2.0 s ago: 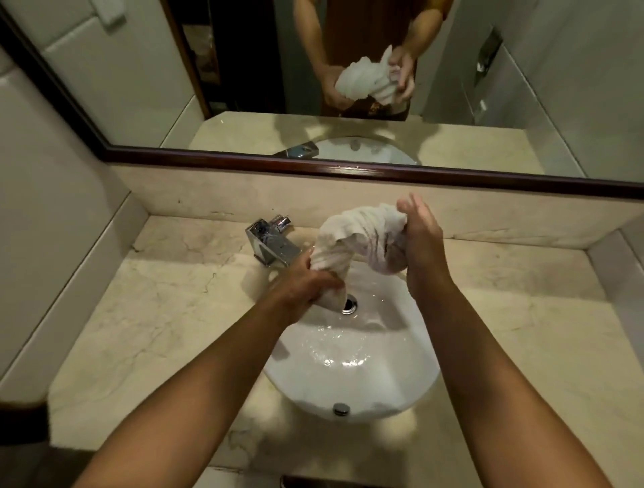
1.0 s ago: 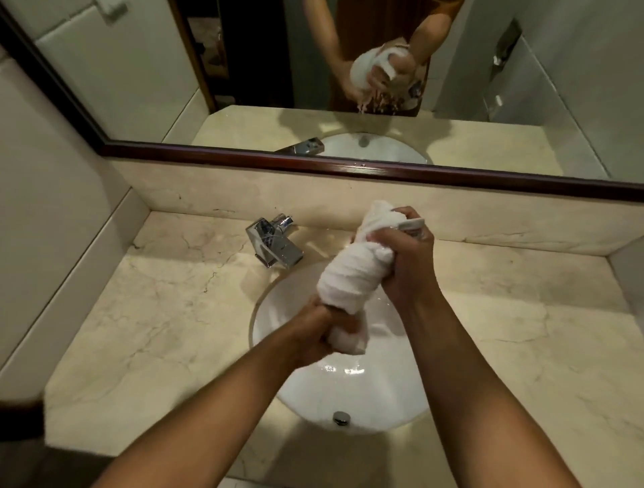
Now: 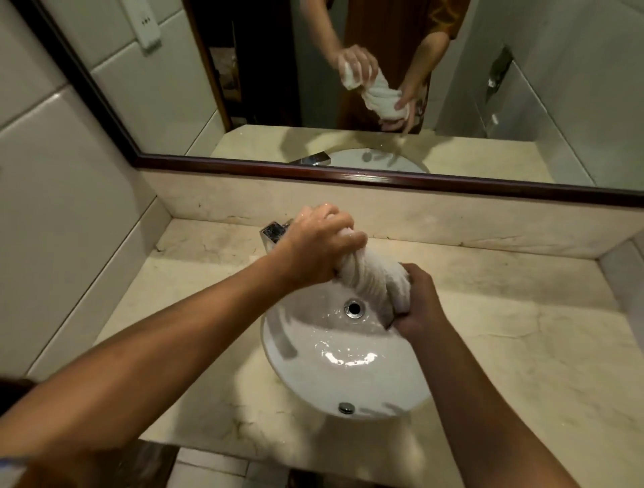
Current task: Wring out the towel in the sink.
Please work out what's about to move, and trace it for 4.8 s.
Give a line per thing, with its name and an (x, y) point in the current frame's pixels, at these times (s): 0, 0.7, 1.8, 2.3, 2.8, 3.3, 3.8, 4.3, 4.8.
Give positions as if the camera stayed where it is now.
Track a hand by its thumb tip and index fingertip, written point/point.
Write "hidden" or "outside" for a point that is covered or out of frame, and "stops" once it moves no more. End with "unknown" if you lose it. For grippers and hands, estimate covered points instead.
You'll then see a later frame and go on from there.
white towel: (370, 275) (381, 259) (372, 235) (371, 251) (393, 255) (380, 219) (374, 235) (383, 259) (396, 255)
left hand: (348, 262)/(356, 239) (356, 248)/(357, 219) (356, 284)/(361, 260) (342, 258)/(347, 222) (371, 262)/(394, 205) (372, 257)/(355, 235) (352, 275)/(355, 237) (349, 260)/(363, 234) (373, 284)/(368, 248)
right hand: (390, 265)/(374, 270) (405, 245)/(410, 245) (410, 180)/(377, 201) (414, 248)/(389, 256) (411, 241)/(402, 238) (404, 182)/(401, 194) (394, 203)/(392, 191) (407, 226)/(378, 243) (423, 233)/(420, 231)

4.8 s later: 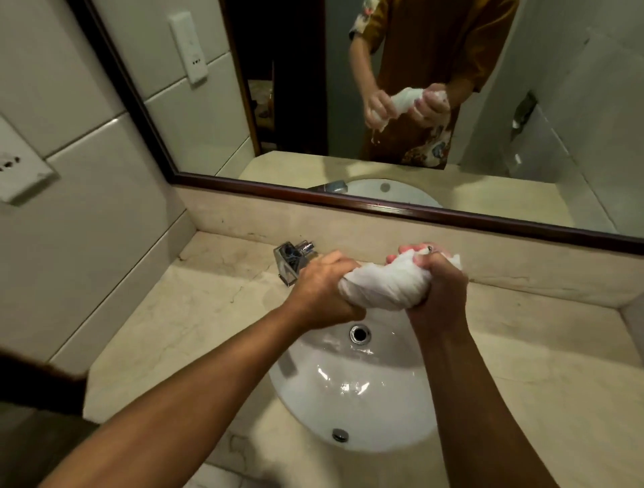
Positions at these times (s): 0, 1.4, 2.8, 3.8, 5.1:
white towel: (387, 283) (352, 260) (374, 260) (357, 268) (366, 217)
left hand: (365, 308)/(364, 275) (355, 284)/(337, 276) (323, 204)/(350, 194) (351, 177)/(340, 120) (219, 113)/(225, 118)
right hand: (412, 264)/(410, 262) (362, 218)/(377, 215) (438, 182)/(432, 141) (387, 242)/(375, 233) (550, 136)/(542, 118)

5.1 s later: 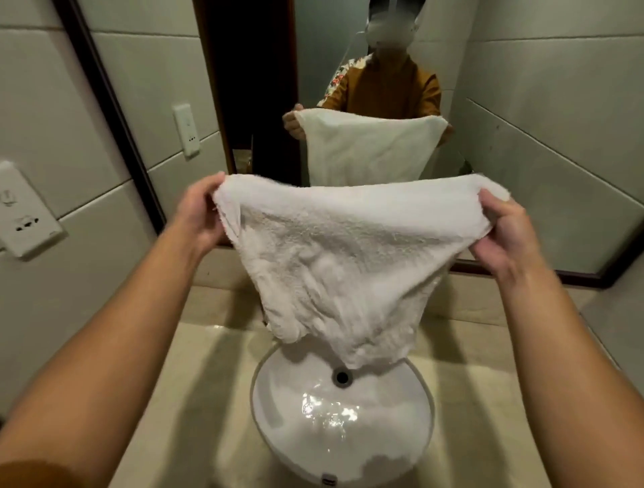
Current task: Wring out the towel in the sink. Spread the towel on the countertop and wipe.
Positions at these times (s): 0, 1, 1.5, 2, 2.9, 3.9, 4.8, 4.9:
white towel: (347, 257) (351, 297) (344, 259) (335, 325) (289, 325) (153, 338) (194, 384) (195, 380)
left hand: (233, 182)/(239, 185) (226, 206)/(235, 190) (226, 184)/(222, 188) (324, 196)/(326, 210) (261, 222)/(273, 222) (92, 327)/(98, 308) (186, 390)/(183, 370) (187, 385)/(185, 364)
right hand: (470, 196)/(464, 185) (476, 228)/(498, 189) (470, 205)/(473, 216) (367, 213)/(363, 216) (321, 281)/(313, 263) (207, 318)/(204, 314) (196, 378)/(207, 357) (198, 373)/(209, 352)

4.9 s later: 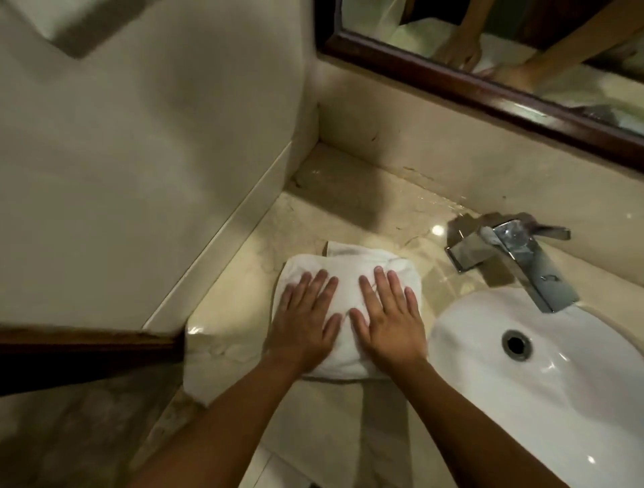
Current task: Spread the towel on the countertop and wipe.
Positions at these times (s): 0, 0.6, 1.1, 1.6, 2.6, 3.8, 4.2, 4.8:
white towel: (347, 312) (342, 306) (364, 215) (351, 261) (322, 228) (302, 288) (310, 252) (283, 287)
left hand: (337, 316)/(331, 280) (329, 311)/(329, 278) (355, 208)/(356, 183) (342, 257)/(345, 232) (317, 219)/(317, 199) (291, 282)/(294, 256) (299, 248)/(299, 223) (273, 283)/(275, 253)
right hand: (355, 309)/(365, 275) (342, 318)/(362, 291) (369, 213)/(384, 191) (354, 265)/(374, 244) (325, 226)/(346, 209) (303, 295)/(321, 273) (309, 257)/(327, 233) (287, 292)/(302, 261)

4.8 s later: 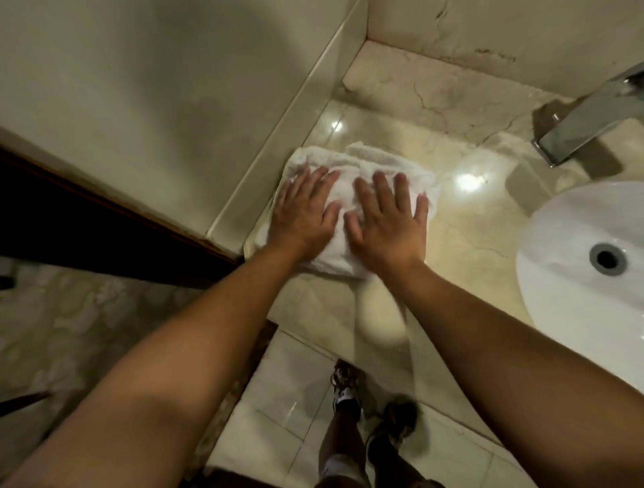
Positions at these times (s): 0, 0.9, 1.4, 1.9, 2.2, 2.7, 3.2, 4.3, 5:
white towel: (345, 209) (367, 299) (478, 365) (412, 339) (487, 378) (449, 255) (442, 233) (447, 167) (432, 242)
left hand: (336, 204)/(331, 174) (351, 298)/(353, 261) (470, 363)/(465, 317) (397, 342)/(395, 299) (475, 373)/(477, 330) (438, 248)/(438, 215) (427, 232)/(428, 199) (439, 161)/(435, 139) (418, 240)/(414, 210)
right hand: (353, 212)/(366, 177) (368, 311)/(385, 278) (492, 383)/(503, 347) (420, 357)/(434, 325) (496, 392)/(515, 360) (458, 258)/(471, 231) (449, 242)/(460, 220) (456, 170)/(467, 156) (440, 252)/(456, 229)

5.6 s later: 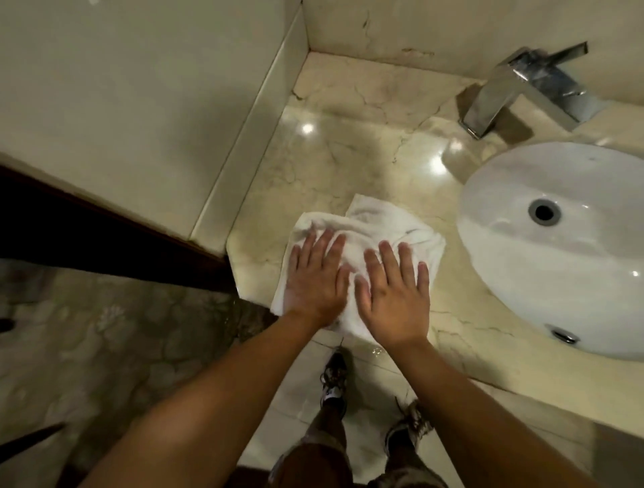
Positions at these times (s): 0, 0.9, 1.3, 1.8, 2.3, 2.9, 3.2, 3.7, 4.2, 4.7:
white towel: (357, 270) (479, 345) (467, 345) (612, 392) (633, 400) outside outside outside outside outside
left hand: (344, 266)/(338, 238) (471, 338)/(462, 297) (459, 334)/(450, 297) (602, 384)/(586, 343) (625, 397)/(610, 351) outside outside outside outside outside
right hand: (363, 276)/(374, 252) (497, 351)/(506, 318) (483, 352)/(501, 323) (631, 397)/outside outside outside outside outside outside outside

